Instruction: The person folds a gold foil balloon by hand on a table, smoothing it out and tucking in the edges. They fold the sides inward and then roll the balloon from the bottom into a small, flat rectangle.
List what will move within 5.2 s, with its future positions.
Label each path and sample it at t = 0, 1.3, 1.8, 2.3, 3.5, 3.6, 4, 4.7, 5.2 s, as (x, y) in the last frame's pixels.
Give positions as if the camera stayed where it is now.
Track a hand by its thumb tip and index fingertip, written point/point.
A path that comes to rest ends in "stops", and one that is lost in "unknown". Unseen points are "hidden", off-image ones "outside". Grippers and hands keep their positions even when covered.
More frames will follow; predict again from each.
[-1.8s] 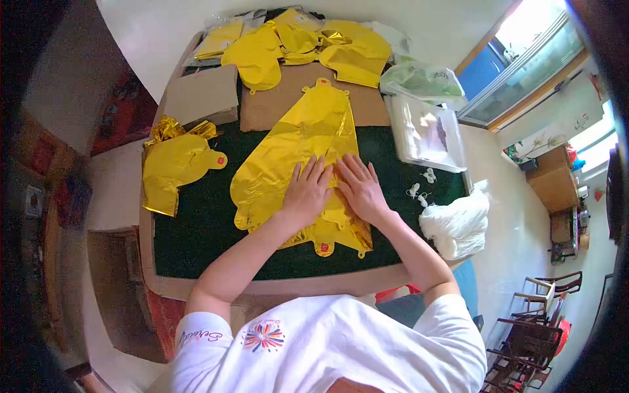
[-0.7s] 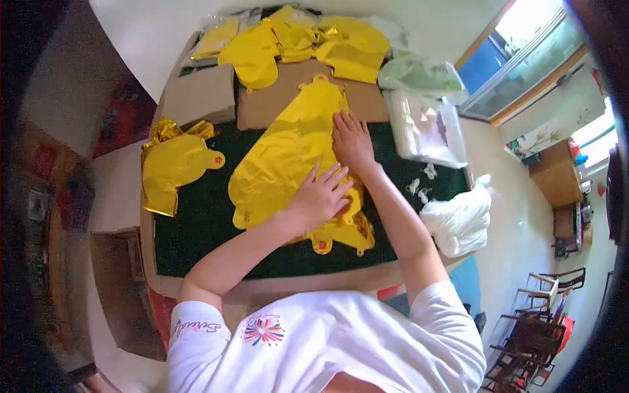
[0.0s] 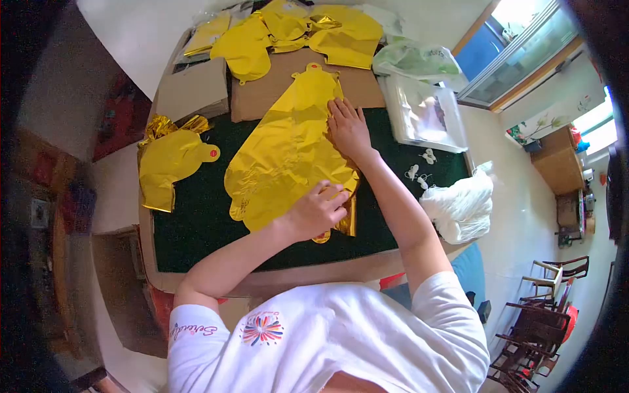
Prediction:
left hand: (336, 216)/(339, 210) (321, 226)/(323, 219) (348, 214)/(356, 193) (331, 191)/(330, 183) (325, 172)/(330, 157) stops

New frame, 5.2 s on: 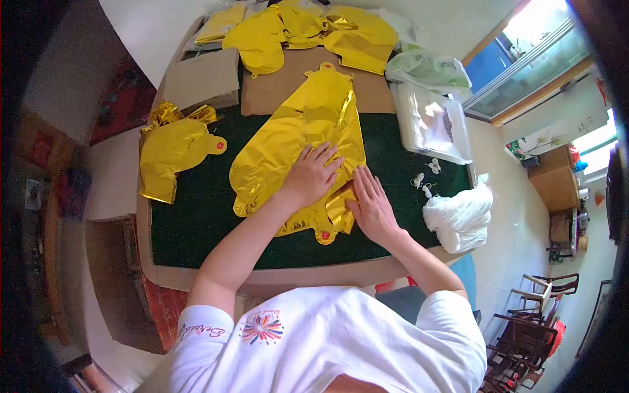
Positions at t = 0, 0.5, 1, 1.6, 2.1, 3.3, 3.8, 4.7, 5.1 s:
large gold foil balloon: (305, 157) (305, 157) (306, 157) (308, 161) (310, 159) (315, 159) stops
left hand: (334, 174)/(340, 159) (342, 187)/(339, 157) (336, 167)/(338, 145) (302, 173)/(301, 162) (302, 176)/(303, 162) (326, 245)/(328, 221) (318, 171)/(314, 164) (329, 226)/(331, 221) (319, 188)/(322, 179)
right hand: (351, 200)/(359, 169) (356, 196)/(359, 167) (369, 169)/(370, 144) (332, 144)/(324, 137) (343, 146)/(330, 139) (345, 190)/(346, 184) (378, 166)/(374, 161) (394, 131)/(386, 136) (387, 170)/(359, 144)

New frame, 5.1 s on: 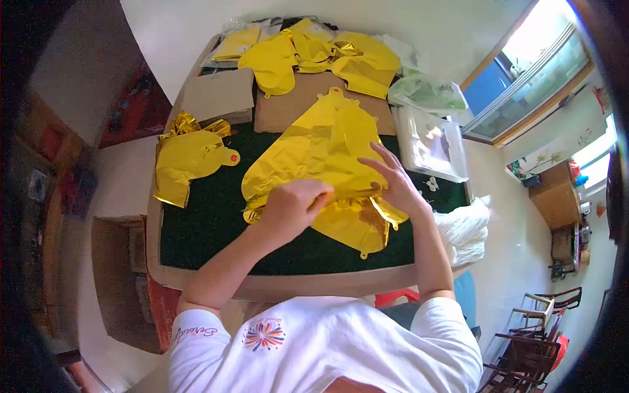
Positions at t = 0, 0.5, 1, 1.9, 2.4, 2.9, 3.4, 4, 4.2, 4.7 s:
large gold foil balloon: (324, 172) (335, 169) (322, 155) (365, 162) (324, 127) (304, 130) (308, 150) (339, 170) stops
left hand: (324, 198)/(327, 190) (305, 159)/(301, 149) (265, 103)/(263, 100) (321, 189)/(331, 180) (258, 101)/(280, 90) (219, 128)/(239, 107) (247, 122)/(267, 108) (310, 128)/(306, 124) (313, 131)/(306, 121) (314, 138)/(309, 127)
right hand: (387, 185)/(362, 161) (376, 170)/(371, 155) (388, 142)/(388, 138) (440, 107)/(442, 101) (294, 115)/(277, 87) (353, 179)/(340, 144) (317, 193)/(328, 191) (363, 182)/(365, 180) (367, 186)/(370, 187) (368, 189)/(375, 187)

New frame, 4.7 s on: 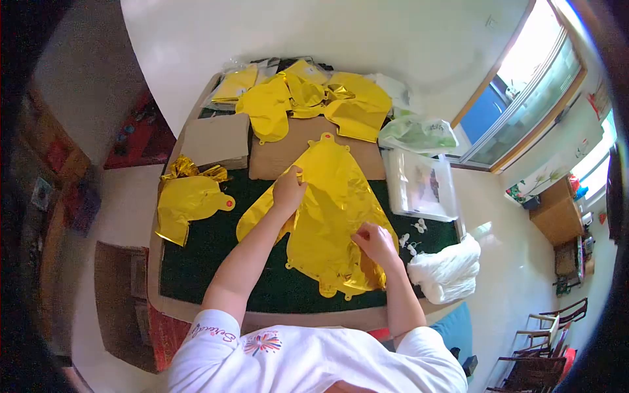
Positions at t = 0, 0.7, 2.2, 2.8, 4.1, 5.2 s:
large gold foil balloon: (327, 214) (318, 213) (317, 225) stops
left hand: (305, 185)/(300, 175) (299, 209)/(296, 195) (290, 225)/(290, 211) (285, 283)/(291, 273) (283, 285)/(291, 276) (275, 255)/(275, 243)
right hand: (355, 235)/(361, 233) (343, 183)/(351, 186) (318, 212)/(318, 192) (317, 212)/(315, 194) (318, 211)/(317, 192) (316, 216)/(314, 197)

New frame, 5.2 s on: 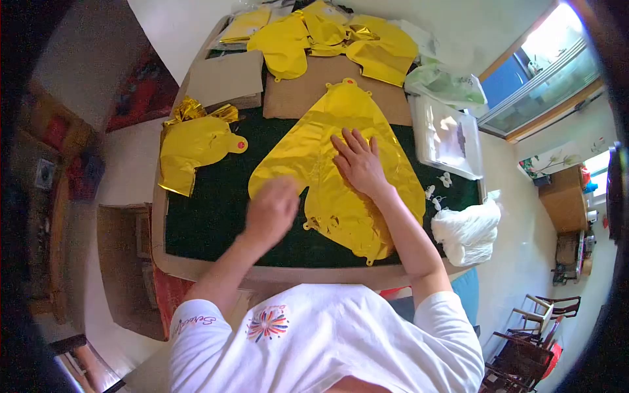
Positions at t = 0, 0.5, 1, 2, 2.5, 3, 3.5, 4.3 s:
large gold foil balloon: (339, 172) (340, 172) (338, 172) (355, 175) (359, 171) (360, 174) stops
left hand: (293, 202)/(294, 188) (310, 223)/(311, 215) (304, 216)/(304, 203) (302, 130)/(301, 117) (326, 106)/(313, 97) (328, 126)/(330, 120) (331, 114)/(325, 100) (330, 169)/(333, 149)

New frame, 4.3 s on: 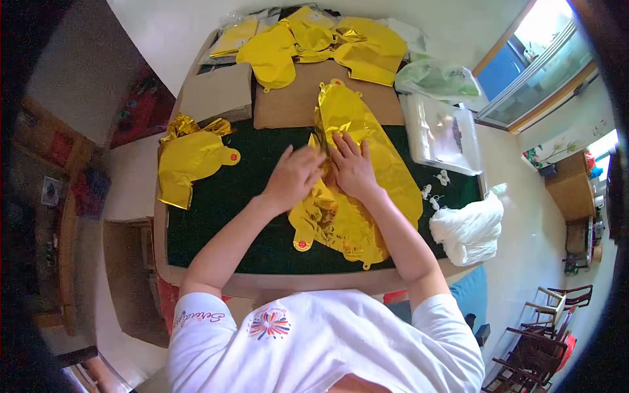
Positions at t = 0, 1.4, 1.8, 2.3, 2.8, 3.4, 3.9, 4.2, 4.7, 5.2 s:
left hand: (320, 175)/(322, 155) (318, 127)/(319, 116) (325, 160)/(319, 134) (322, 168)/(318, 146) (322, 168)/(318, 146) unknown
right hand: (334, 165)/(329, 144) (346, 164)/(334, 143) (344, 164)/(331, 143) (341, 165)/(331, 139) (321, 119)/(315, 104) (330, 110)/(326, 97) (318, 116)/(314, 102) (318, 115)/(313, 101) (319, 115)/(315, 100) (328, 106)/(327, 88)

